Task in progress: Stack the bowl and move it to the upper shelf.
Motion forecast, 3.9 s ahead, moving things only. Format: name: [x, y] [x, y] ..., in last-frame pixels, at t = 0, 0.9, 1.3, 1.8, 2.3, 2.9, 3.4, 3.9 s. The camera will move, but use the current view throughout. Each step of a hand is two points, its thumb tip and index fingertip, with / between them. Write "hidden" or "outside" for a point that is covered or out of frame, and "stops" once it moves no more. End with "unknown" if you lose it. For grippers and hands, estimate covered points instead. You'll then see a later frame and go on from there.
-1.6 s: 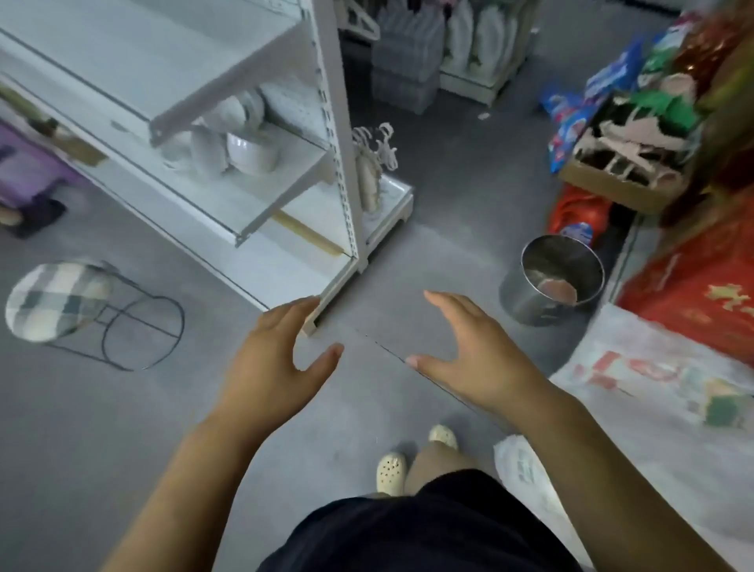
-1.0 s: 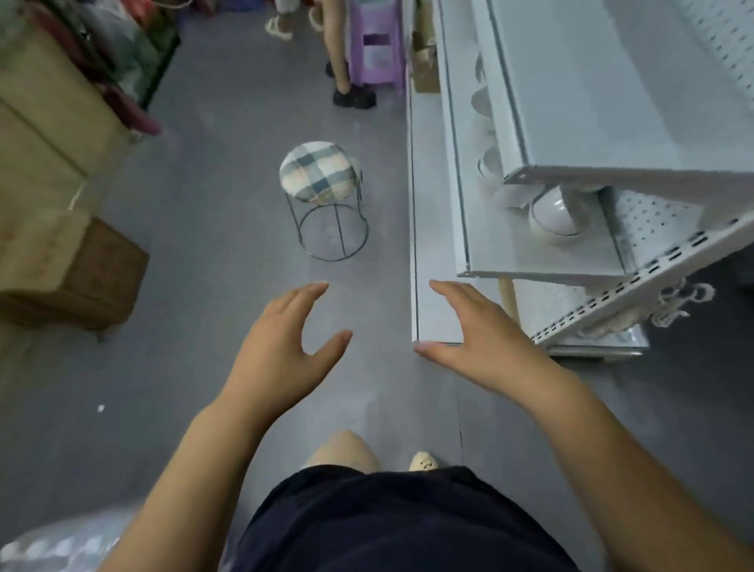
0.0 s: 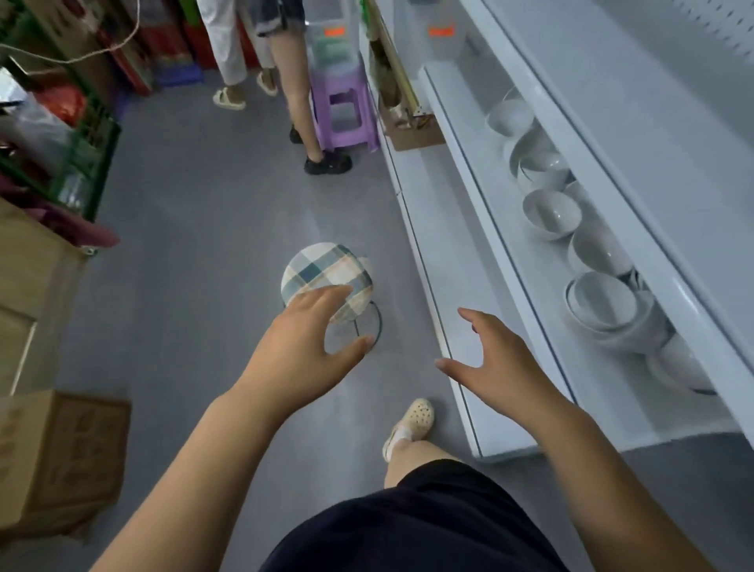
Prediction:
cream ceramic bowl: [550, 213] [550, 213] [550, 213] [550, 213] [550, 213] [550, 213] [535, 214] [536, 215]
left hand: [370, 335]/[352, 281] [491, 188]/[505, 170] [491, 209]/[497, 196] [491, 214]/[490, 203] [485, 210]/[485, 205] [518, 217]/[547, 197] [512, 210]/[527, 205] [512, 214]/[530, 200]
right hand: [439, 359]/[461, 306] [506, 231]/[538, 223] [512, 249]/[540, 250] [517, 253]/[523, 267] [520, 252]/[522, 263] [539, 258]/[543, 263] [571, 248]/[591, 259] [583, 241]/[584, 246]

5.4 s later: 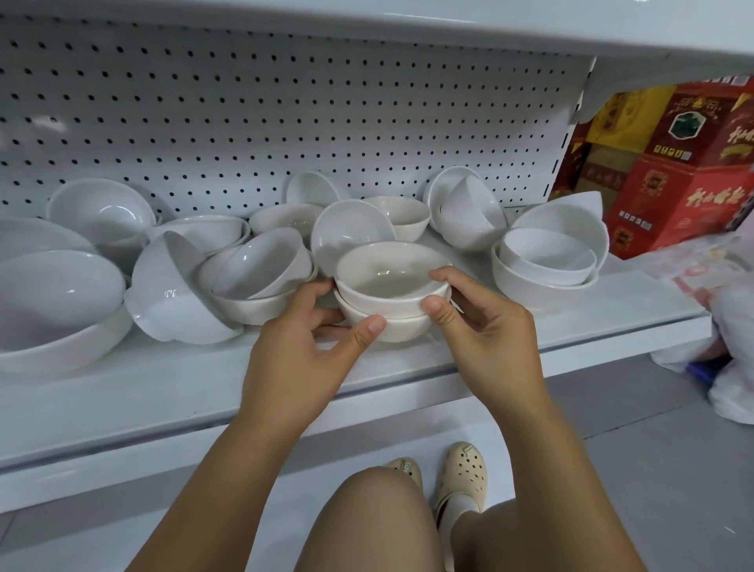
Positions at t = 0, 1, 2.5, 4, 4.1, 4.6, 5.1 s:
cream ceramic bowl: [391, 318] [441, 306] [451, 306] [447, 323] [443, 321] [441, 310] [441, 312]
cream ceramic bowl: [391, 281] [444, 277] [454, 279] [446, 298] stops
cream ceramic bowl: [399, 217] [414, 221] [454, 211] [451, 262] stops
cream ceramic bowl: [285, 221] [285, 221] [285, 221] [285, 221] [285, 221] [308, 231] [307, 235]
left hand: [386, 316]/[346, 281] [435, 208]/[424, 209] [443, 200]/[438, 203] [405, 286]/[401, 263] [372, 257]/[369, 248] [329, 235]/[315, 233] [326, 252]/[316, 244]
right hand: [424, 301]/[427, 275] [431, 326]/[491, 242] [446, 322]/[511, 240] [453, 299]/[501, 249] [438, 296]/[498, 239] [406, 294]/[504, 243] [410, 293]/[502, 241]

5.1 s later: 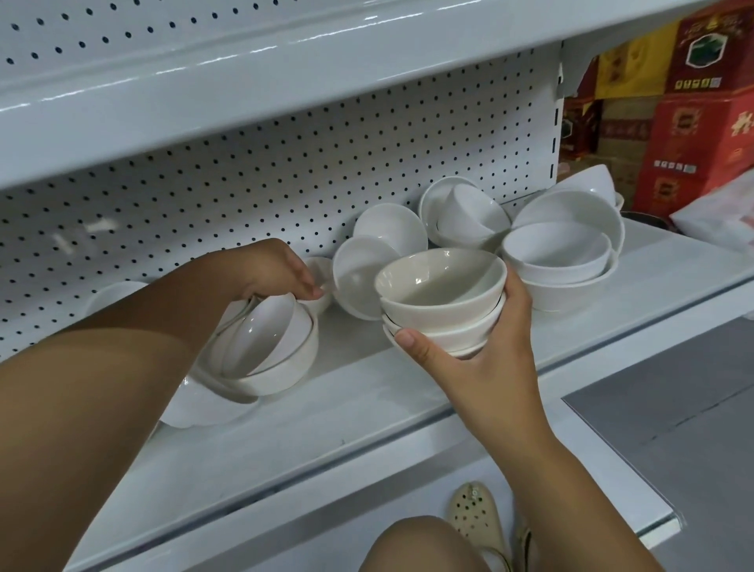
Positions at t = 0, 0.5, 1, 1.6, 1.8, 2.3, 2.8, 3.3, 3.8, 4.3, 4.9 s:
cream ceramic bowl: [444, 344] [445, 346] [445, 345] [446, 357] [447, 355] [449, 357] [452, 358] [453, 357] [450, 372] hidden hidden
cream ceramic bowl: [443, 323] [443, 325] [444, 324] [446, 330] [446, 329] [446, 332] [449, 332] [447, 332] [445, 340] hidden hidden
cream ceramic bowl: [441, 289] [440, 289] [440, 290] [444, 294] [447, 299] [445, 307] [445, 306] [443, 304] [440, 307] hidden hidden
cream ceramic bowl: [311, 284] [299, 280] [303, 237] [402, 231] [441, 247] [446, 273] [442, 277] [438, 277] [433, 279] hidden hidden
left hand: [327, 301]/[316, 295] [307, 266]/[305, 269] [291, 222]/[287, 233] [379, 250]/[369, 256] [412, 266]/[401, 271] [410, 286]/[412, 287] [399, 270]/[371, 246] [399, 278]/[384, 267] [392, 306]/[361, 273] unknown
right hand: [398, 338]/[491, 256] [400, 341]/[492, 255] [399, 341]/[490, 255] [473, 304]/[494, 253] [496, 296]/[496, 251] [508, 292]/[491, 256] [457, 334]/[486, 256] [442, 369]/[480, 262] [453, 384]/[489, 255] unknown

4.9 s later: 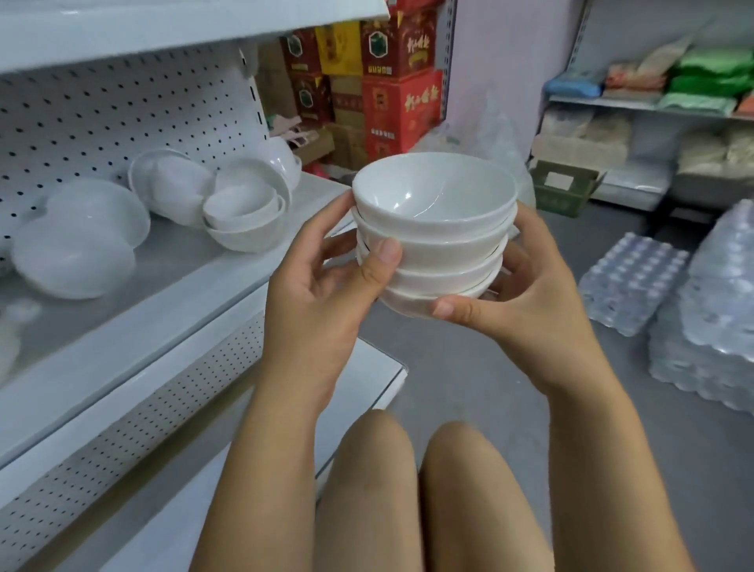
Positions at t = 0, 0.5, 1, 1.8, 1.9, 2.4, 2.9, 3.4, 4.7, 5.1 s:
cream ceramic bowl: [431, 295] [546, 82] outside outside outside outside outside outside outside outside
cream ceramic bowl: [432, 270] [548, 72] outside outside outside outside outside outside outside outside
cream ceramic bowl: [434, 241] [551, 59] outside outside outside outside outside outside outside outside
cream ceramic bowl: [435, 198] [555, 35] outside outside outside outside outside outside outside outside
left hand: [399, 249]/[360, 192] [514, 85]/[490, 68] outside outside outside outside outside outside outside outside
right hand: [432, 314]/[484, 196] [538, 132]/[582, 78] outside outside outside outside outside outside outside outside

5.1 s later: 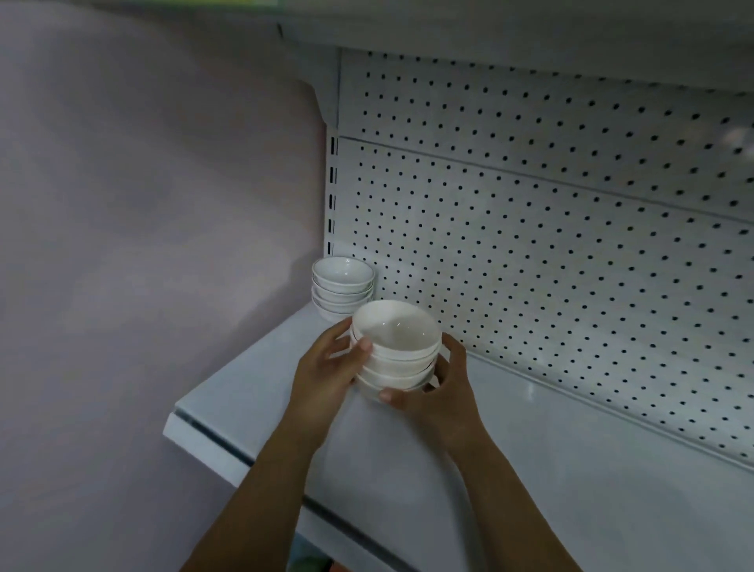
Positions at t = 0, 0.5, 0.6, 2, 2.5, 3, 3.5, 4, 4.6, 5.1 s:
cream ceramic bowl: [395, 380] [410, 337] [411, 334] [362, 377] hidden hidden hidden hidden hidden hidden
cream ceramic bowl: [395, 367] [410, 326] [412, 323] [363, 359] hidden hidden hidden hidden hidden hidden
cream ceramic bowl: [396, 351] [412, 313] [414, 310] [367, 343] hidden hidden hidden hidden hidden hidden
cream ceramic bowl: [397, 329] [414, 297] [416, 294] [368, 326] hidden hidden hidden hidden hidden hidden
left hand: [370, 343]/[363, 320] [338, 365]/[315, 344] [344, 367]/[322, 345] outside/[103, 500] outside unknown
right hand: [379, 404]/[426, 334] [386, 348]/[442, 307] [387, 342]/[446, 304] [232, 550]/[277, 462] outside unknown

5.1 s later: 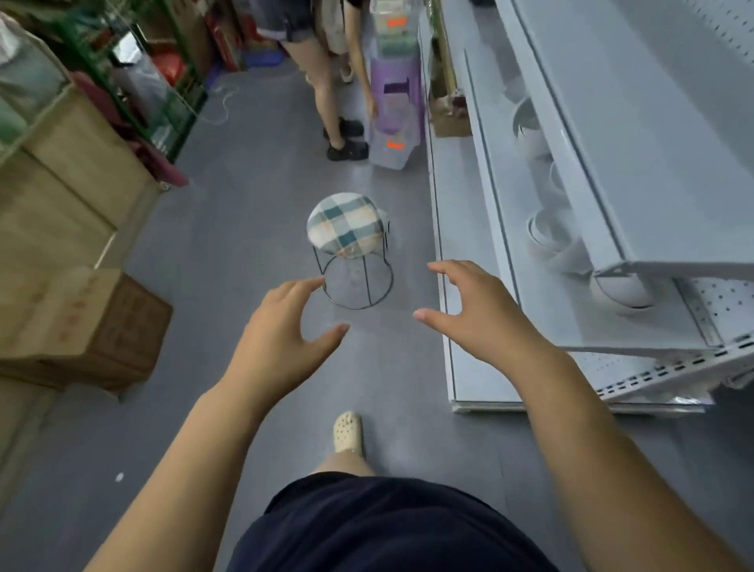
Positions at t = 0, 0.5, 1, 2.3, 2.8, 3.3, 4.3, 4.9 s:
small white bowl: [560, 177] [560, 177] [560, 177] [560, 177] [560, 177] [560, 177] [565, 162] [540, 167]
left hand: [345, 325]/[321, 276] [337, 183]/[330, 149] [396, 98]/[392, 73] [482, 177]/[500, 170] [490, 162]/[496, 171] [526, 159]/[541, 157] [538, 164]/[557, 154] [536, 145]/[535, 157]
right hand: [417, 309]/[428, 262] [393, 191]/[412, 165] [442, 119]/[460, 101] [493, 190]/[507, 199] [500, 188]/[504, 197] [504, 185]/[505, 199] [563, 168]/[588, 183] [551, 178]/[554, 184]

